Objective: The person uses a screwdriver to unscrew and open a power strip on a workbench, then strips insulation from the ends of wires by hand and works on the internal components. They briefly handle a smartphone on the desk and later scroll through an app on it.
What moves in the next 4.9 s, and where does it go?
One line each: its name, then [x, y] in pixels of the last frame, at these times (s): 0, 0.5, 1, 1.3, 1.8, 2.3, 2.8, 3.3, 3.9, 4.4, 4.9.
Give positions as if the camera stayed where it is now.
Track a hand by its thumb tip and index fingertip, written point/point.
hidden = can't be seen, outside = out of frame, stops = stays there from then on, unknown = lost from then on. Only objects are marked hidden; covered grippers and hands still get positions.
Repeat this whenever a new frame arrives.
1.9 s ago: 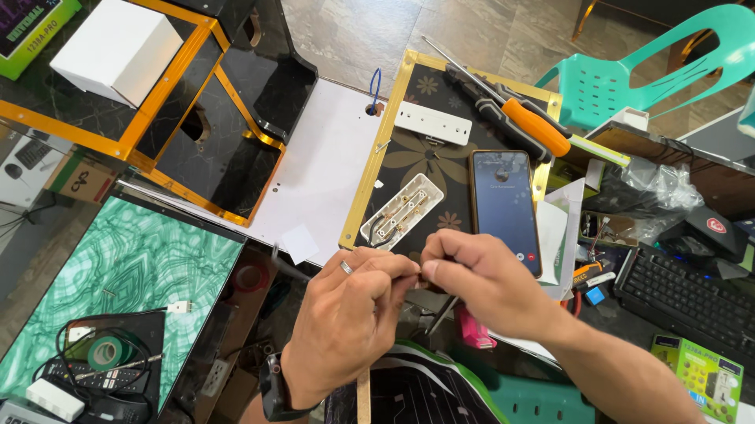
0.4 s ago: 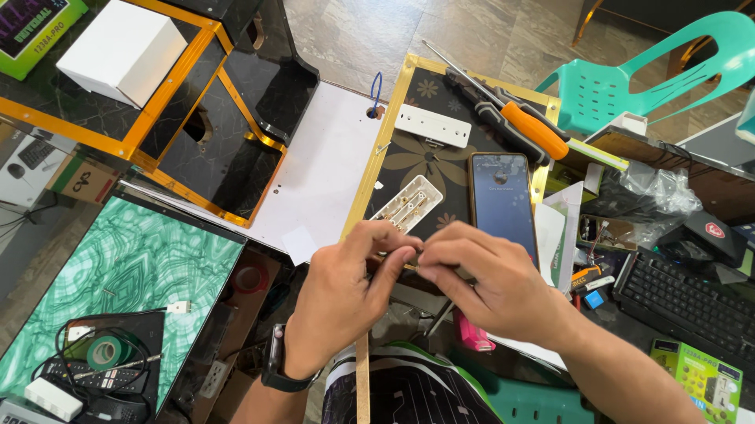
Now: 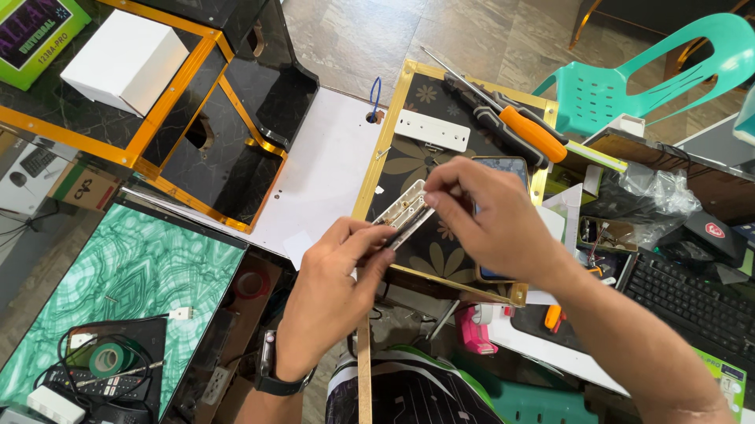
open white power strip base: [401, 216] [400, 222] [394, 216] [397, 223] [403, 219] [403, 219] [401, 216] [412, 212] [419, 207] stops
orange-handled screwdriver: [512, 118] [512, 118] [512, 118] [512, 118] [512, 118] [512, 118] [512, 118] [512, 118] [507, 110] [474, 90] [543, 134]
black electrical cord: [387, 244] [391, 231] [387, 227] [383, 230] [388, 230] [388, 225] [379, 238] hidden hidden hidden hidden
left hand: [391, 253]/[394, 228] [378, 229]/[377, 216] [381, 229]/[376, 218] [375, 230]/[369, 223] [382, 229]/[380, 222] [377, 226]/[375, 221] [401, 248]/[378, 218] [400, 247]/[400, 212] [405, 241]/[401, 208] stops
right hand: [431, 198]/[433, 191] [423, 202]/[415, 196] [411, 203]/[400, 196] [412, 210]/[405, 200] [419, 211]/[407, 201] [424, 213]/[408, 204] [426, 236]/[410, 213] [422, 236]/[409, 215] [499, 117]/[500, 110] [465, 91]/[478, 90] [475, 84]/[475, 81]

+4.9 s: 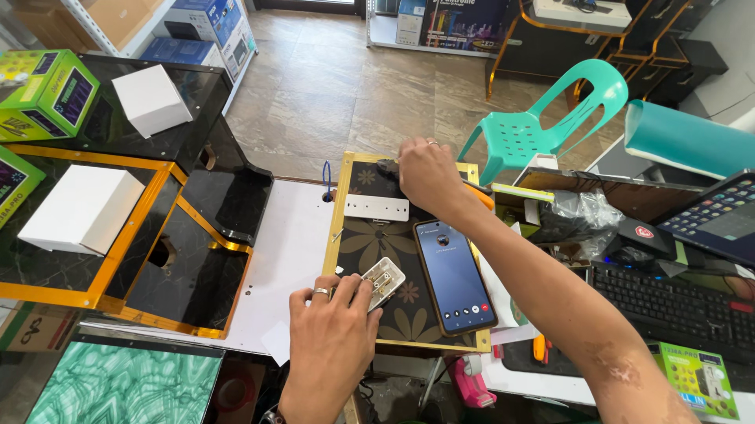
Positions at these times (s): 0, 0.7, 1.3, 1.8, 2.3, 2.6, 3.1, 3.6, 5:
orange-handled screwdriver: [472, 192] [445, 181] [417, 168] [407, 181] [389, 187] [376, 186] [373, 181] [363, 206] [393, 201]
right hand: [405, 162]/[406, 159] [433, 155]/[405, 110] [386, 231]/[383, 237] [381, 241]/[378, 249] [373, 244]/[373, 253] [364, 250]/[368, 254] [362, 251]/[362, 246] [354, 262]/[362, 251] [371, 246]/[359, 237]

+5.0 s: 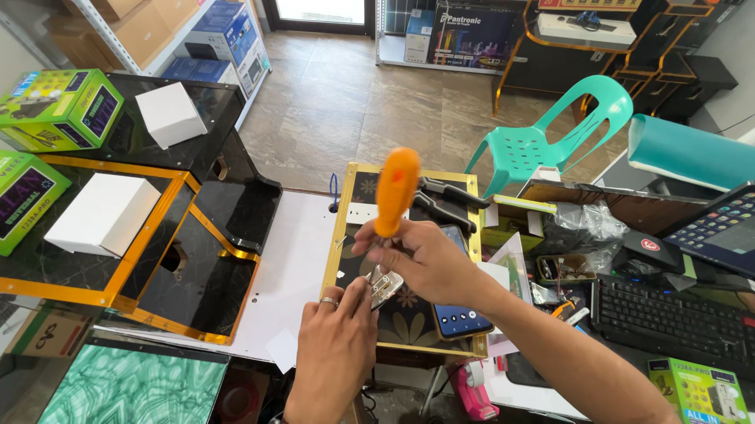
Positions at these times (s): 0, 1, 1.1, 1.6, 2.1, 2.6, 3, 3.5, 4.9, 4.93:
orange-handled screwdriver: [392, 210] [369, 223] [369, 225] [371, 216] [368, 217] [389, 218] [386, 218] [388, 216] [399, 212] [396, 212]
left hand: [374, 317]/[364, 286] [375, 315]/[365, 291] [377, 314]/[365, 288] [379, 281]/[363, 270] [376, 272]/[367, 262] [373, 277]/[370, 264] stops
right hand: [372, 253]/[361, 244] [357, 263]/[365, 250] [351, 265]/[365, 249] [355, 259]/[364, 244] [390, 220]/[405, 126] [379, 236]/[375, 178] [380, 212]/[378, 167] [379, 197]/[386, 165] [401, 211]/[412, 168] [406, 210]/[415, 169]

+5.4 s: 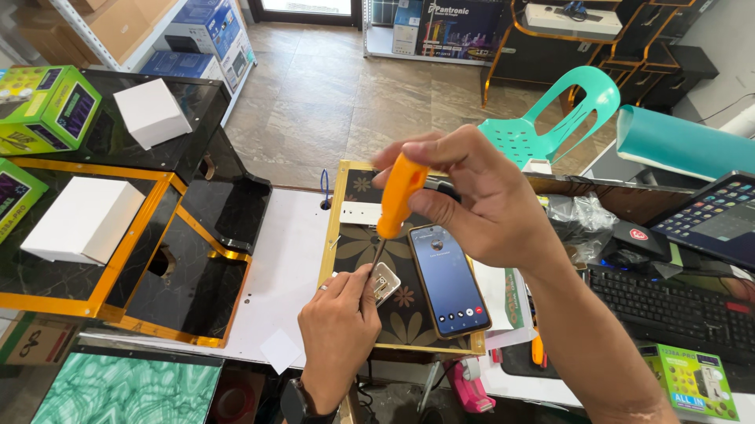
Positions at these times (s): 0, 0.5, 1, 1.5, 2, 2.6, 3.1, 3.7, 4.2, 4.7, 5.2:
open white power strip base: [381, 284] [382, 284] [382, 285] [374, 290] [372, 285] [372, 288] [368, 297] [368, 290] stops
orange-handled screwdriver: [395, 211] [386, 220] [390, 216] [425, 181] [419, 196] [408, 201] [407, 204] [403, 204] [404, 201] [403, 211] [406, 212]
left hand: [371, 279]/[368, 267] [370, 281]/[368, 268] [371, 281]/[368, 267] [379, 300]/[367, 268] [382, 306]/[370, 274] [382, 304]/[369, 278] [359, 305]/[356, 293] [360, 319]/[364, 307] [360, 320]/[363, 305] [351, 321]/[364, 303] [353, 321]/[365, 301]
right hand: [413, 211]/[422, 167] [393, 227]/[402, 173] [383, 221]/[401, 169] [416, 194]/[458, 111] [412, 209]/[445, 129] [397, 215]/[424, 142] [397, 217]/[429, 145] [391, 218]/[423, 147] [395, 212]/[428, 143] [393, 222]/[432, 149] [397, 224]/[439, 149]

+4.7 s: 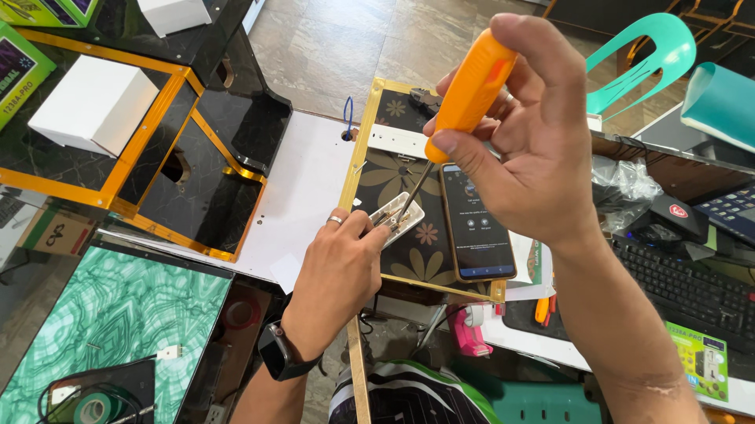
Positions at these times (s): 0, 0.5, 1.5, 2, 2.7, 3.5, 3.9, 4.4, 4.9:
orange-handled screwdriver: [454, 124] [457, 126] [455, 131] [459, 131] [463, 148] [459, 149] [462, 146] [447, 137] [439, 141]
left hand: [368, 248]/[383, 232] [370, 248]/[385, 231] [369, 249]/[385, 230] [368, 249]/[385, 231] [376, 250]/[383, 234] [369, 265]/[371, 246] stops
right hand: [438, 139]/[512, 42] [442, 142]/[520, 43] [442, 144]/[515, 47] [447, 144]/[521, 47] [457, 167]/[512, 75] [470, 121]/[510, 67] [462, 121]/[507, 63] [476, 120]/[501, 61] [464, 129]/[491, 73]

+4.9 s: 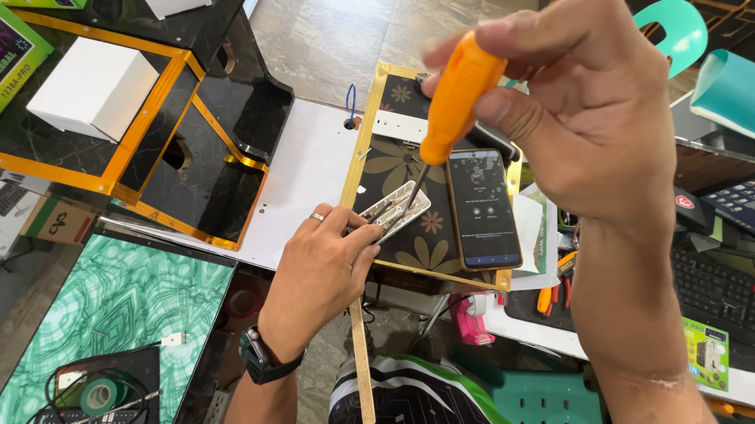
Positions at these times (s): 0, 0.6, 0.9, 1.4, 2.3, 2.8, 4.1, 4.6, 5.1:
open white power strip base: [393, 212] [393, 214] [392, 213] [399, 207] [397, 213] [385, 219] [382, 219] stops
orange-handled screwdriver: [449, 121] [461, 123] [473, 75] [505, 94] [478, 111] stops
black electrical cord: [370, 218] [372, 218] [365, 224] [369, 227] [374, 231] [378, 229] [358, 231] [346, 233] [335, 238]
left hand: [373, 249]/[376, 232] [371, 248]/[374, 233] [375, 252]/[377, 229] [384, 239]/[406, 208] [383, 248]/[379, 227] [367, 233]/[362, 228] [347, 241]/[364, 229] [342, 236]/[347, 232] [348, 241]/[341, 219]
right hand: [475, 110]/[504, 50] [440, 133]/[511, 46] [479, 81]/outside [511, 92]/[570, 88] [423, 215]/[414, 195] [420, 233]/[400, 229] [414, 230]/[386, 221] [414, 231]/[384, 220] [400, 241]/[380, 222]

